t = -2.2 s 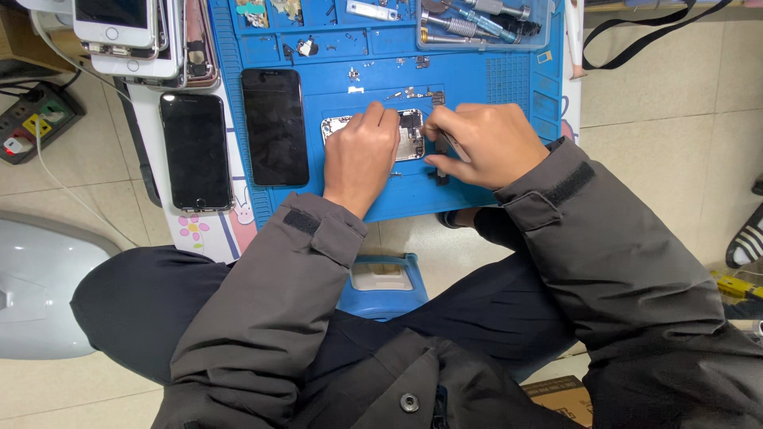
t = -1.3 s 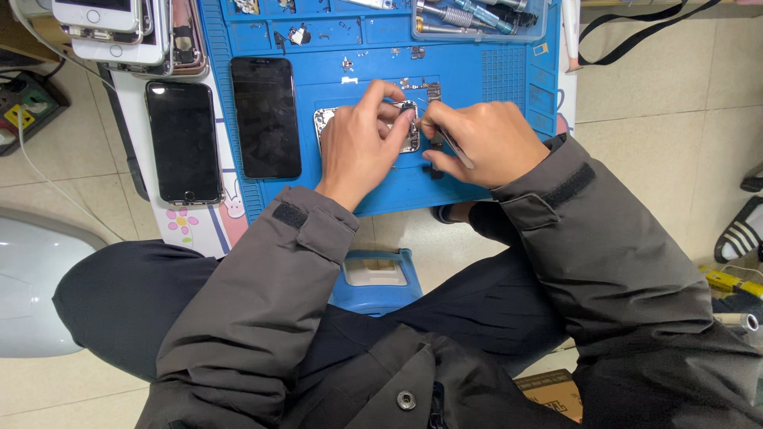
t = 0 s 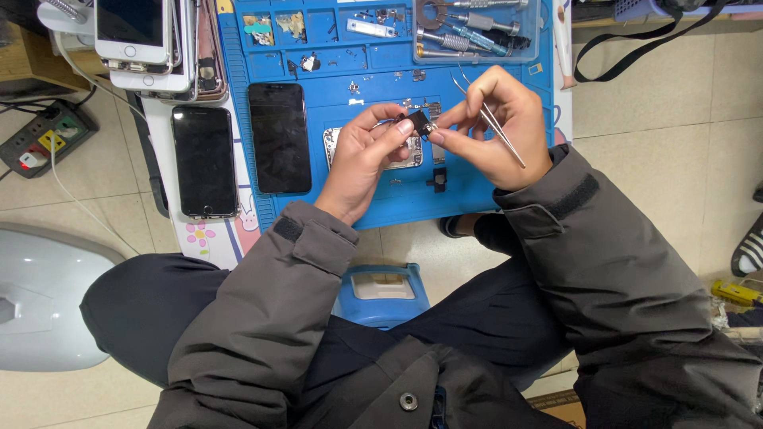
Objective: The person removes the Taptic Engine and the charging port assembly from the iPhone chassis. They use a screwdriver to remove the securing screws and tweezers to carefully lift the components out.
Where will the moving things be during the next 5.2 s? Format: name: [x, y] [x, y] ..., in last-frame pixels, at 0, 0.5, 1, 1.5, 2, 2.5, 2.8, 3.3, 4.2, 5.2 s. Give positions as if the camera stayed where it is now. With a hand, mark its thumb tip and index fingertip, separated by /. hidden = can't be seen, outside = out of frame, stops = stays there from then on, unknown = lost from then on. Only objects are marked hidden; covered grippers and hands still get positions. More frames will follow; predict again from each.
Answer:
metal tweezers: [492, 124] [466, 126] [501, 124] [514, 125] [479, 118] [442, 125] [436, 138] [430, 141] [432, 142] [442, 137]
black charging port flex assembly: [420, 123] [376, 106] [273, 55] [264, 56] [255, 55] [246, 54] stops
left hand: [408, 125]/[407, 116] [371, 107]/[373, 99] [268, 62]/[270, 40] [250, 52]/[255, 34] [263, 64]/[255, 38] [402, 172]/[400, 154] [415, 177]/[405, 155] [416, 180]/[405, 155] [415, 179]/[407, 154] [399, 142]/[402, 133]
right hand: [432, 135]/[471, 115] [433, 118]/[458, 104] [449, 110]/[472, 96] [452, 104]/[470, 95] [476, 85]/[453, 71] [438, 116]/[437, 115] [433, 139]/[438, 133] [437, 142]/[440, 138] [433, 144]/[437, 138] [423, 127]/[421, 131]

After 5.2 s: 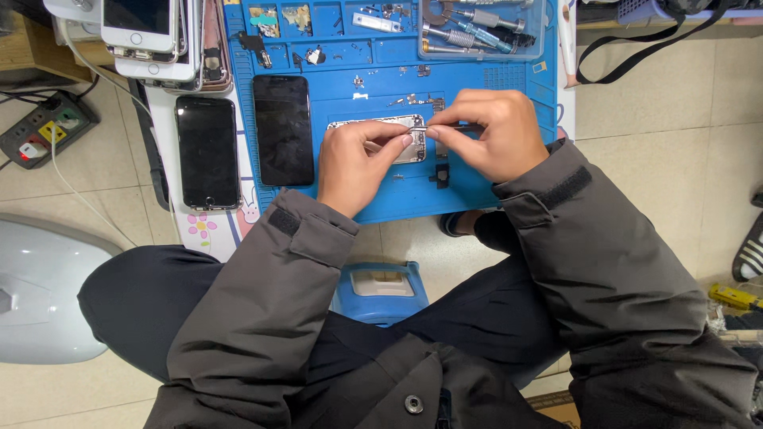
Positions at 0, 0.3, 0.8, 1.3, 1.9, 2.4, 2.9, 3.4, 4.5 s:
metal tweezers: [453, 127] [475, 108] [502, 110] [499, 109] [503, 114] [532, 127] stops
left hand: [404, 138]/[408, 129] [380, 114]/[377, 103] [313, 63]/[303, 51] [303, 68]/[300, 44] [367, 163]/[367, 129] [355, 160]/[365, 125] [355, 153]/[360, 106] [334, 130]/[352, 123] [386, 139]/[378, 140]
right hand: [429, 122]/[427, 127] [457, 106]/[457, 102] [485, 106]/[487, 103] [481, 106]/[484, 104] [505, 120]/[503, 111] [434, 124]/[437, 120] [413, 119]/[417, 119] [422, 125]/[426, 128] [509, 56]/[512, 49]

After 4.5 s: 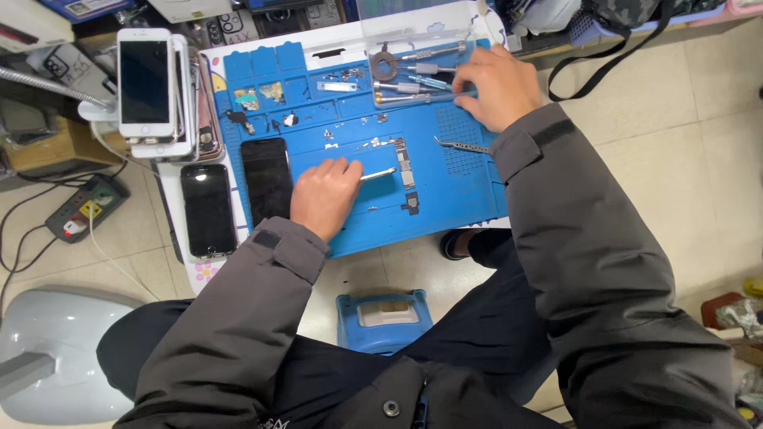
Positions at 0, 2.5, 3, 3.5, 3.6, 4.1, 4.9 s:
left hand: [361, 177]/[355, 180] [363, 177]/[361, 168] [363, 177]/[361, 169] [359, 175]/[360, 168] [360, 173]/[362, 169] stops

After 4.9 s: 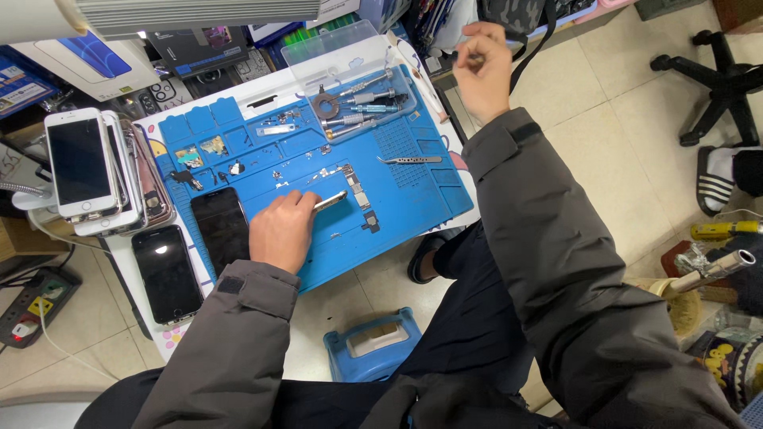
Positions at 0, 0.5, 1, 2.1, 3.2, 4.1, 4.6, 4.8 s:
blue precision screwdriver: [374, 108] [373, 108] [371, 111] [412, 77] [402, 111] [396, 134] [384, 140] [372, 153]
right hand: [462, 65]/[461, 67] [379, 103]/[378, 99] [376, 112]/[378, 104] [395, 79]/[403, 82] [405, 111]/[398, 112] [393, 131]/[396, 127] [379, 139]/[383, 141] [366, 153]/[369, 151]

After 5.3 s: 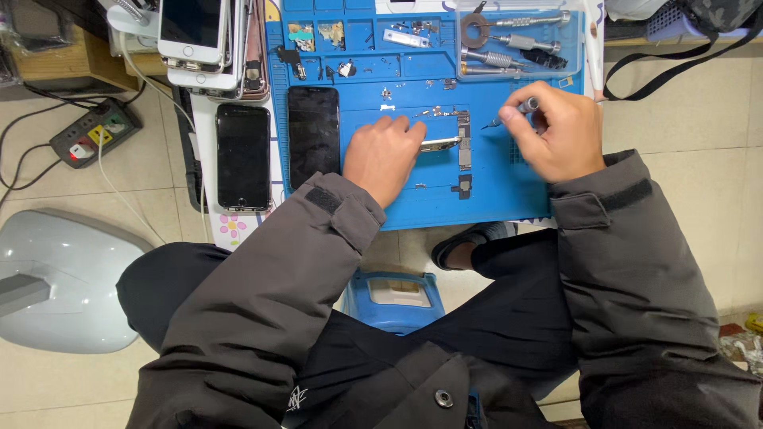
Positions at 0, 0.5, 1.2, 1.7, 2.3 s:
blue precision screwdriver: [517, 112] [469, 146] [466, 146] [463, 140] [453, 139]
left hand: [411, 145]/[416, 135] [411, 146]/[417, 135] [409, 144]/[419, 130] [409, 143]/[420, 130] [407, 138]/[424, 122]
right hand: [505, 104]/[509, 108] [455, 144]/[457, 144] [450, 144]/[453, 144] [448, 141]/[451, 129] [444, 134]/[433, 116]

